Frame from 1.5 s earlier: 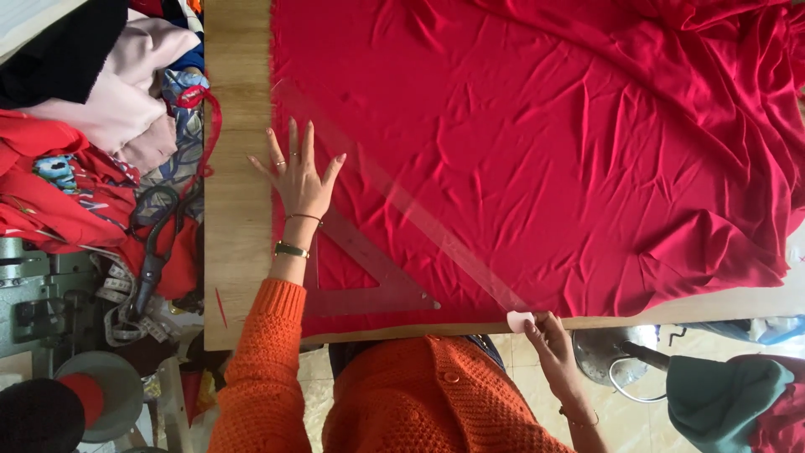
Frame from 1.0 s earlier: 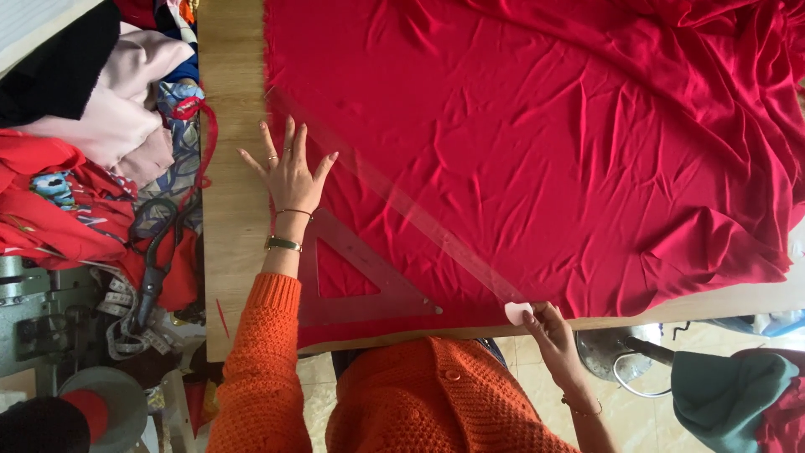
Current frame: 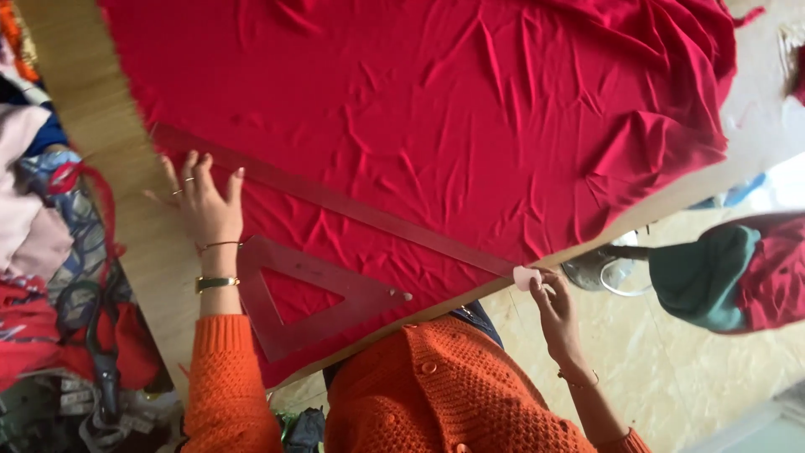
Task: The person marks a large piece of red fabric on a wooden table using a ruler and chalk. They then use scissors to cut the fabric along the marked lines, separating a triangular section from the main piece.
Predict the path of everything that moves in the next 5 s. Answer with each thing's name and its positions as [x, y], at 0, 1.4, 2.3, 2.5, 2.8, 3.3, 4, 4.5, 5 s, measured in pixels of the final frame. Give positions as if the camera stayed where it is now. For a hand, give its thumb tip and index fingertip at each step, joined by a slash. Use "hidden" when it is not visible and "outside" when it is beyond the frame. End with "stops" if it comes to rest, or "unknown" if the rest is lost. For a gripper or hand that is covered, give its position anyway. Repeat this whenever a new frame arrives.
long clear ruler: [337, 204] [340, 207] [335, 204] [336, 205] [343, 205] [349, 205] [346, 204] [324, 195] [312, 194]
white tailor's chalk: [526, 278] [537, 288] [536, 289] [534, 288] [523, 290] [524, 290] [526, 288] [369, 205] [179, 113]
left hand: [244, 174]/[208, 155] [155, 140]/[152, 139] [153, 138]/[151, 139] [154, 136]/[151, 139] [154, 139]/[150, 138] [165, 136]/[157, 137] [175, 137]/[154, 138] [183, 140]/[150, 136] [214, 152]/[185, 145]
right hand: [535, 278]/[531, 281] [543, 297]/[535, 298] [540, 296]/[533, 300] [539, 295]/[530, 296] [531, 296]/[524, 296] [531, 295]/[525, 295] [533, 292]/[529, 294] [374, 206]/[377, 202] [185, 114]/[169, 98]

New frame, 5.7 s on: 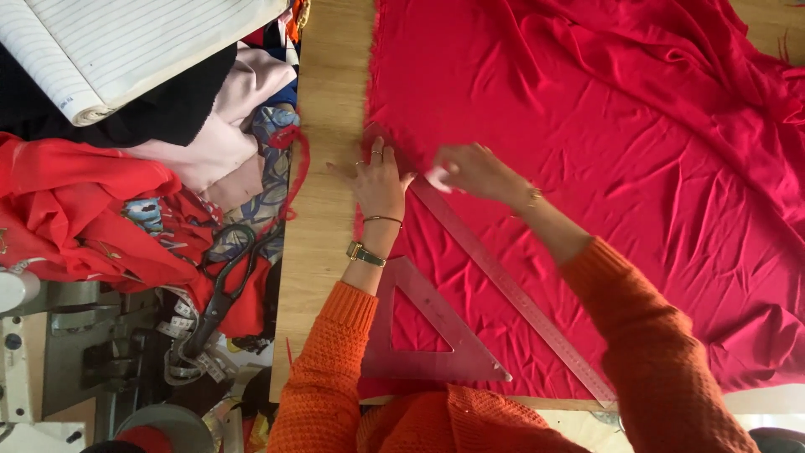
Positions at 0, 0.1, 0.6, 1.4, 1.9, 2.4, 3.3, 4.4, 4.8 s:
long clear ruler: [493, 269] [491, 264] [489, 263] [489, 264] [481, 260] [458, 278] [475, 282] [477, 285] [484, 284]
white tailor's chalk: [438, 177] [462, 192] [415, 149] [587, 364] [586, 393] [568, 417] [568, 404] [616, 428] [628, 433]
left hand: [408, 178]/[388, 150] [408, 176]/[390, 154] [435, 203]/[414, 175] [496, 277]/[495, 256] [498, 292]/[501, 268] [501, 330]/[504, 310] [415, 216]/[394, 179] [398, 205]/[389, 179] [401, 205]/[393, 186]
right hand: [439, 180]/[434, 168] [466, 195]/[455, 183] [420, 154]/[415, 138] [593, 369]/[594, 369] [593, 397]/[596, 400] [576, 421]/[579, 423] [577, 407]/[578, 418] [627, 432]/[617, 428] [640, 441]/[630, 439]

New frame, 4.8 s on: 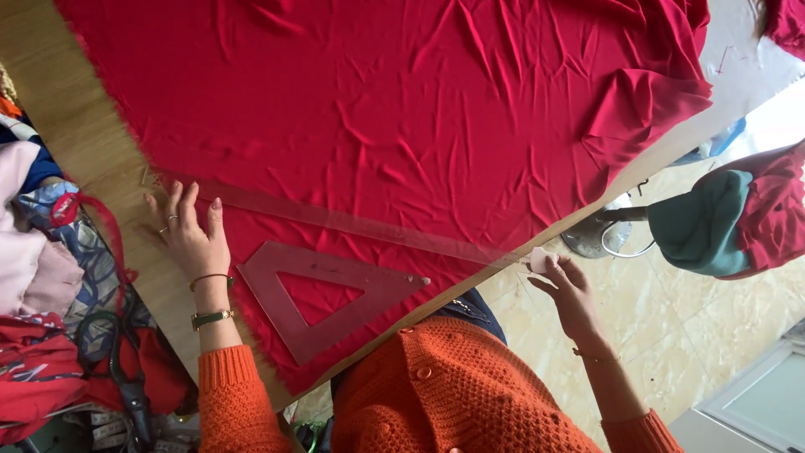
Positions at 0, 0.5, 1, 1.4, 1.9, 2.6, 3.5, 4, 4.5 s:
left hand: [216, 200]/[199, 188] [177, 195]/[141, 188] [155, 186]/[145, 177] [151, 177]/[140, 173] [161, 176]/[143, 172] stops
right hand: [552, 260]/[546, 264] [542, 265]/[536, 267] [538, 266]/[536, 271] [543, 264]/[539, 272] [538, 261]/[535, 266] stops

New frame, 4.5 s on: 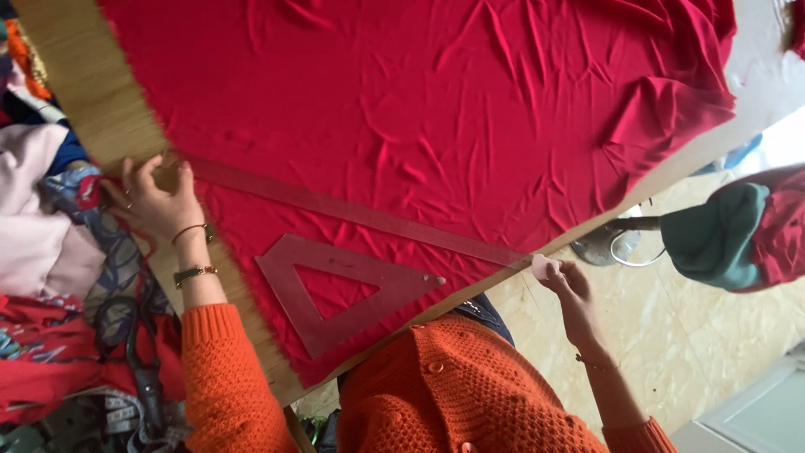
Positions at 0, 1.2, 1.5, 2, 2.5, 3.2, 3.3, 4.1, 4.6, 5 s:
long clear ruler: [355, 214] [307, 220] [286, 223] [292, 219] [309, 223] [324, 227] [326, 228] [347, 221] [361, 213] [364, 213]
white tailor's chalk: [542, 267] [241, 159] [193, 144] [219, 158] [288, 168] [414, 210] [414, 205] [486, 233] [445, 218] [532, 242]
left hand: [181, 165]/[162, 160] [231, 179]/[208, 171] [247, 184]/[205, 172] [260, 187]/[205, 168] [299, 196]/[285, 193] [370, 242]/[342, 207] [372, 238]/[343, 208] [450, 271]/[422, 232] [509, 293]/[486, 251] [512, 290]/[492, 252]
right hand: [552, 267]/[546, 273] [245, 158]/[236, 139] [198, 144]/[184, 132] [221, 160]/[213, 148] [288, 169]/[279, 155] [412, 213]/[400, 204] [412, 210]/[399, 200] [484, 235]/[473, 229] [447, 221]/[440, 212] [530, 245]/[518, 240]

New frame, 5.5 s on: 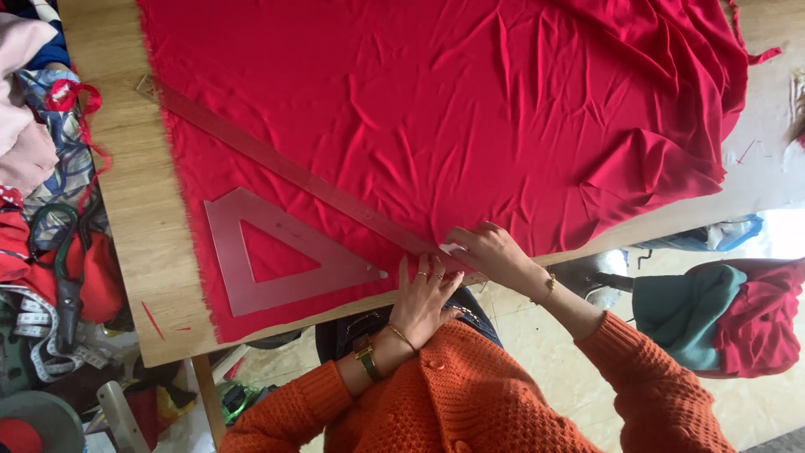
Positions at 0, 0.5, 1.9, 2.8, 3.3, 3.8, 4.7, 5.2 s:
long clear ruler: [312, 184] [321, 187] [371, 122] [775, 62] [765, 84] stops
white tailor's chalk: [450, 248] [498, 274] [516, 249] [534, 175] [543, 138] [321, 297] [105, 407] outside
left hand: [460, 311]/[458, 271] [455, 290]/[455, 267] [451, 263]/[447, 231] [410, 292]/[396, 270] [415, 294]/[401, 264] [321, 291]/[316, 281] [125, 400]/[115, 399] [64, 441]/[57, 440]
right hand: [450, 252]/[448, 244] [501, 278]/[504, 270] [519, 255]/[509, 253] [753, 145]/[745, 158] [551, 140]/[557, 138] [324, 303]/[317, 281] [327, 299]/[315, 290] [312, 327]/[298, 320]

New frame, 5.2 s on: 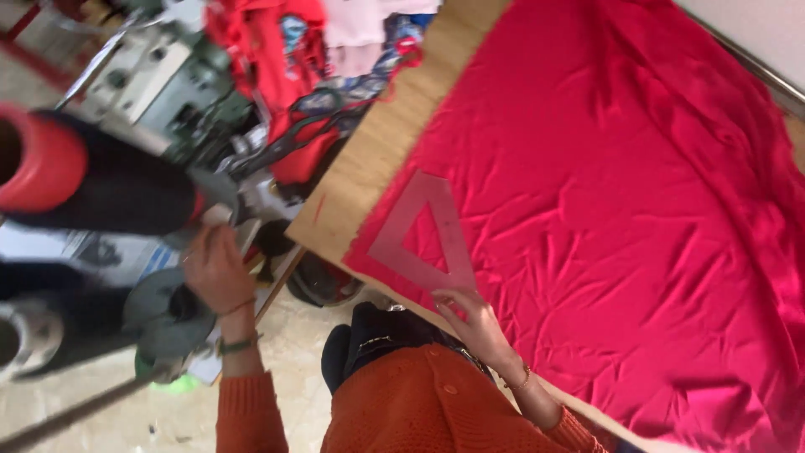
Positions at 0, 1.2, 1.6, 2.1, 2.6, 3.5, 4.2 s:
large tailor's shears with red ribbon: hidden hidden hidden hidden [757, 106] [758, 111] outside
left hand: [228, 229]/[225, 224] [407, 147]/[400, 131] [408, 144]/[399, 127] [415, 142]/[402, 126] [428, 132]/[407, 122] [429, 133]/[409, 121] [424, 136]/[402, 124]
right hand: [435, 307]/[430, 293] [731, 176]/[733, 168] [760, 110]/[782, 104] [754, 114]/[762, 107] [785, 110]/[774, 105] [802, 109]/[795, 117] outside

